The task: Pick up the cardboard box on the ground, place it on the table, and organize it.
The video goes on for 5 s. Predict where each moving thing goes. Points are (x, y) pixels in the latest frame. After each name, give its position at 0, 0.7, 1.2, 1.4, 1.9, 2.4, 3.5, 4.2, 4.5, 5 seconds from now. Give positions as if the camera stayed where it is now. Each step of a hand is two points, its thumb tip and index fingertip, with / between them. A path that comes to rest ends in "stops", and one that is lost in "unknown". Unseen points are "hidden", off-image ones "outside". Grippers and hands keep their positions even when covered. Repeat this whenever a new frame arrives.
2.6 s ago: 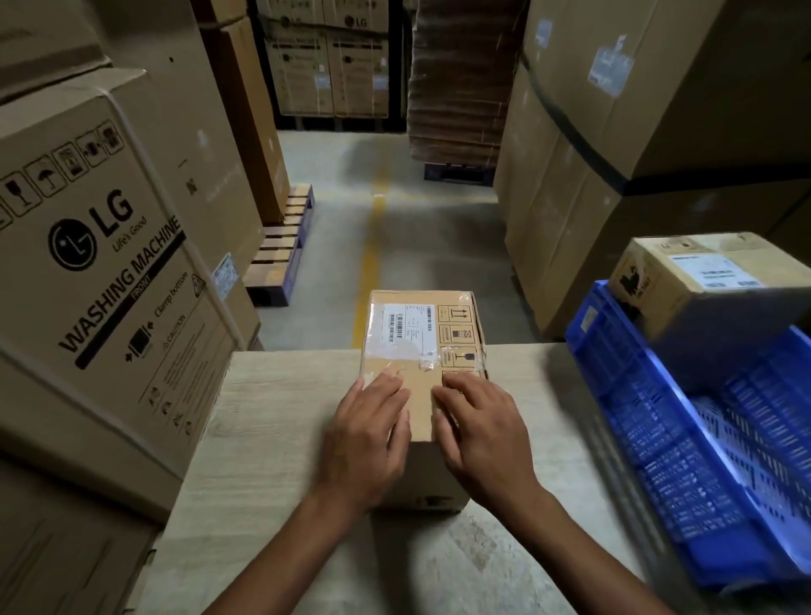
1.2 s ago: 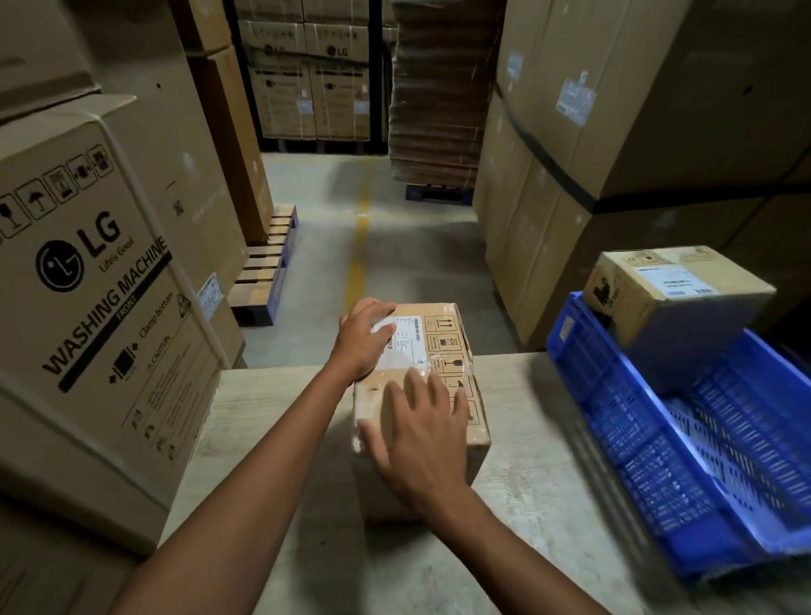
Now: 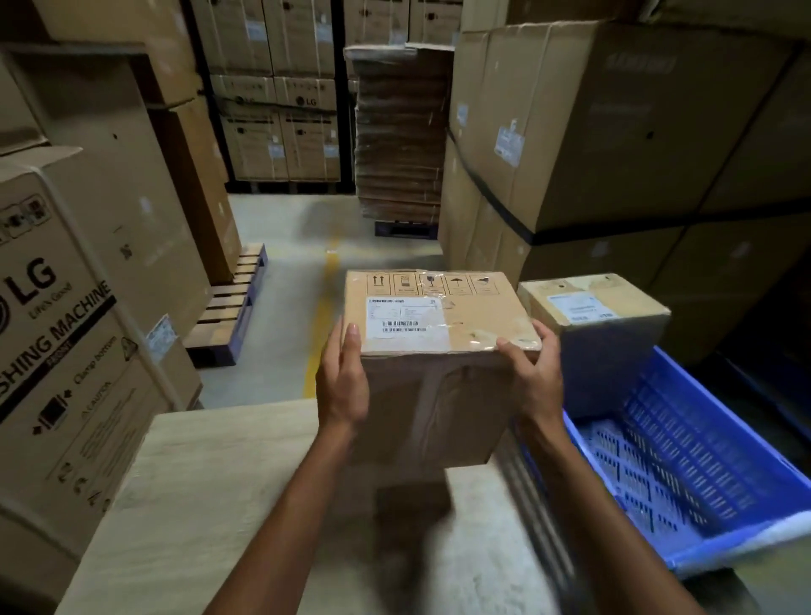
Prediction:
cardboard box with one white label: (435, 365) (726, 346) (708, 357) (671, 382) (647, 402) (640, 403) (642, 395) stops
left hand: (348, 322)/(356, 311) (697, 284)/(677, 282) (679, 317)/(676, 305) (644, 352)/(648, 339) (617, 392)/(606, 369) (672, 384)/(637, 353) outside outside outside outside
right hand: (503, 339)/(527, 317) outside (808, 295)/(800, 294) (749, 337)/(749, 333) (731, 365)/(727, 358) (702, 370)/(685, 354) outside outside outside outside

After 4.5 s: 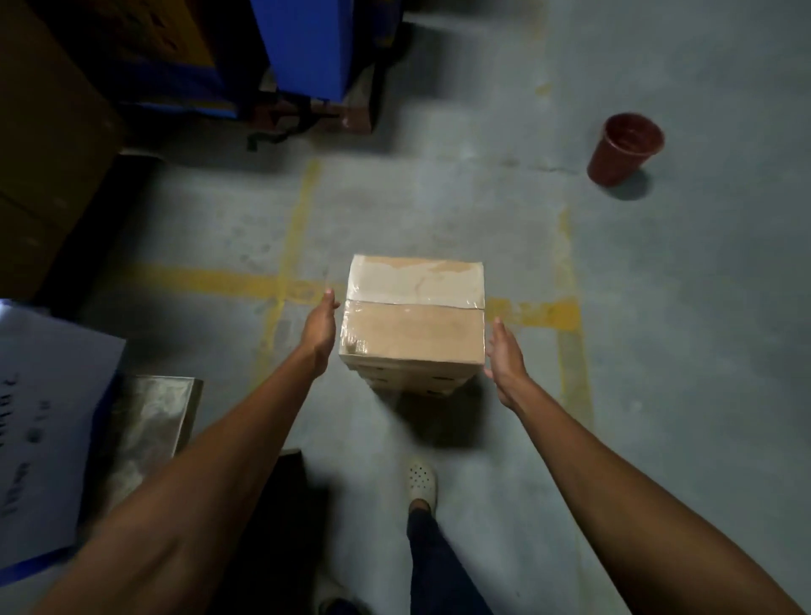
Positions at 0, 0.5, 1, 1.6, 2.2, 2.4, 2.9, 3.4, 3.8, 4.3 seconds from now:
PICO cardboard box with torn pale patch: (413, 317) (417, 310) (355, 422) outside outside outside outside outside outside outside
left hand: (327, 286)/(340, 302) (342, 313)/(365, 321) (234, 431)/(233, 420) outside outside outside outside outside outside outside
right hand: (497, 318)/(488, 322) (474, 330)/(474, 342) (416, 373)/(429, 351) outside outside outside outside outside outside outside

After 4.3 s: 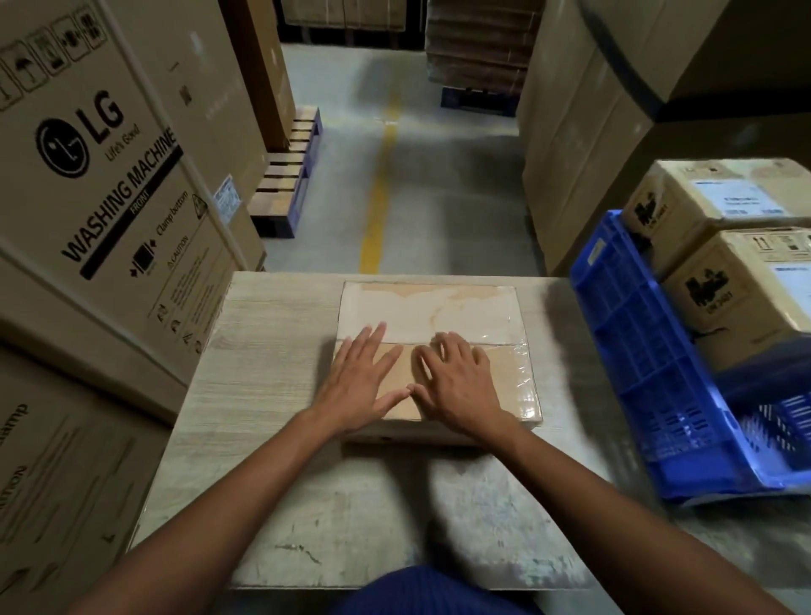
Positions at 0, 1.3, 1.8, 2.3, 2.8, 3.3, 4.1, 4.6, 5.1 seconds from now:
PICO cardboard box with torn pale patch: (433, 359) (433, 359) (433, 359) (433, 359) (433, 359) (433, 359) (433, 359) (433, 362) (446, 323)
left hand: (408, 388)/(400, 341) (447, 376)/(440, 300) (481, 360)/(476, 310) (469, 393)/(468, 365) (439, 402)/(435, 393) (393, 382)/(397, 375) (413, 341)/(405, 303) (377, 294)/(343, 288) (335, 248)/(338, 274)
right hand: (410, 383)/(424, 351) (446, 373)/(454, 303) (477, 359)/(478, 311) (479, 399)/(482, 385) (451, 403)/(452, 397) (410, 381)/(418, 366) (408, 359)/(425, 309) (481, 333)/(509, 321) (521, 268)/(556, 288)

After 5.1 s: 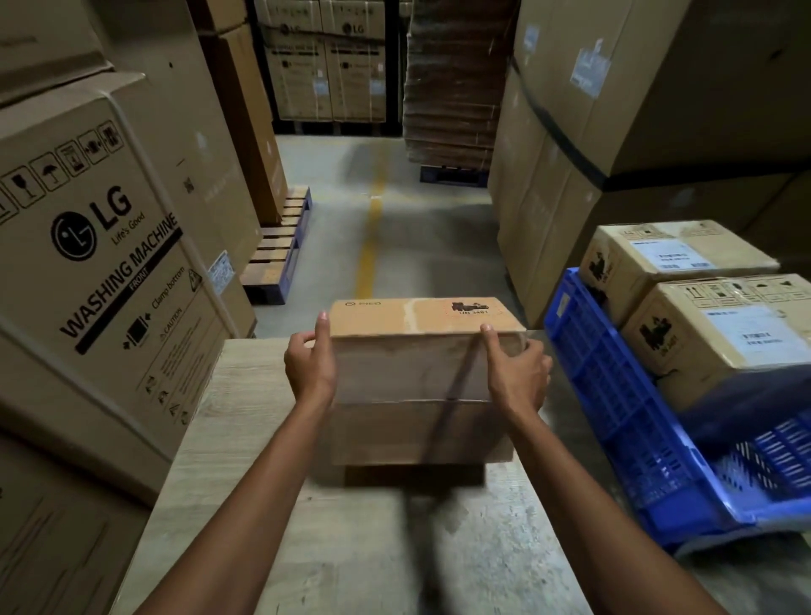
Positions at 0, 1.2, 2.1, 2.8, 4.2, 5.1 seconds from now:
PICO cardboard box with torn pale patch: (423, 378) (407, 389) (407, 389) (407, 389) (407, 391) (408, 402)
left hand: (320, 315)/(324, 337) (356, 407)/(356, 399) (414, 347)/(415, 329) (435, 371)/(427, 377) (345, 358)/(308, 341) (332, 424)/(319, 411)
right hand: (488, 324)/(523, 341) (371, 405)/(377, 394) (414, 357)/(426, 331) (445, 367)/(453, 368) (451, 365)/(500, 336) (475, 416)/(499, 420)

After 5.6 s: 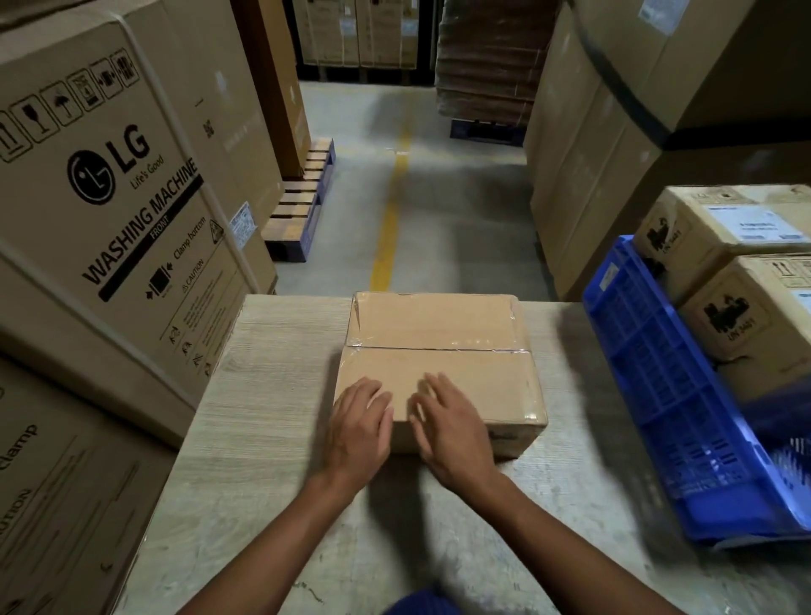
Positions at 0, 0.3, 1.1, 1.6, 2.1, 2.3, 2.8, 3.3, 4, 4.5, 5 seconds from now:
PICO cardboard box with torn pale patch: (440, 370) (440, 370) (440, 370) (440, 370) (440, 370) (440, 370) (440, 370) (440, 370) (440, 370) (446, 371) (454, 336)
left hand: (385, 406)/(386, 397) (384, 403)/(388, 399) (404, 348)/(404, 315) (442, 344)/(445, 316) (444, 363)/(448, 341) (443, 364)/(447, 342) (446, 415)/(449, 398) (496, 399)/(498, 374) (492, 354)/(495, 337) (393, 307)/(363, 295) (377, 264)/(358, 268)
right hand: (415, 416)/(418, 401) (405, 411)/(407, 407) (392, 380)/(412, 320) (438, 354)/(450, 316) (447, 372)/(449, 359) (441, 384)/(447, 349) (455, 421)/(452, 413) (497, 412)/(494, 392) (491, 360)/(500, 349) (489, 338)/(518, 319) (543, 279)/(565, 315)

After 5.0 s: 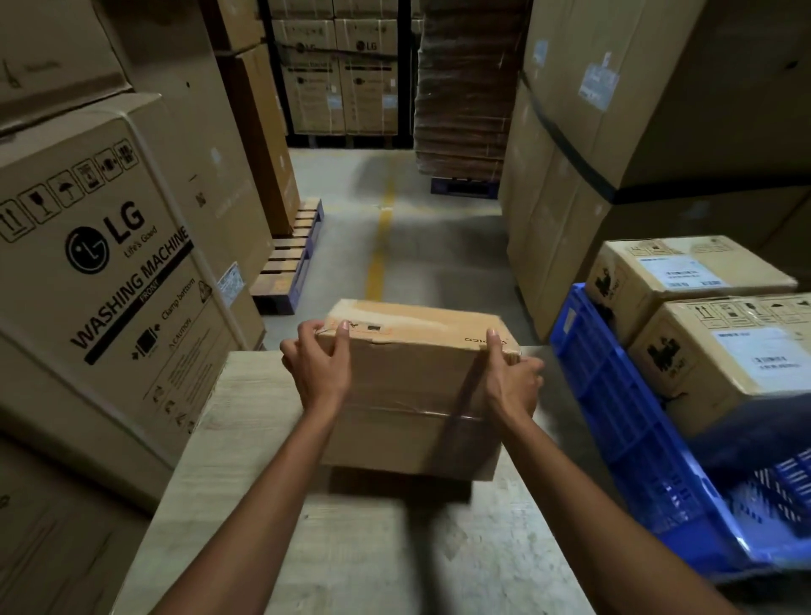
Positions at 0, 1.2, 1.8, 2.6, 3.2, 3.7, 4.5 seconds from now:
PICO cardboard box with torn pale patch: (416, 387) (411, 406) (411, 406) (411, 406) (411, 404) (422, 377) (403, 388)
left hand: (343, 324)/(326, 327) (373, 376)/(373, 352) (418, 366)/(417, 346) (424, 390)/(419, 393) (381, 368)/(368, 351) (360, 379)/(336, 369) (353, 360)/(351, 332)
right hand: (494, 331)/(521, 362) (378, 384)/(389, 370) (414, 381)/(435, 357) (434, 406)/(440, 401) (474, 393)/(500, 394) (443, 323)/(464, 300) (443, 362)/(437, 351)

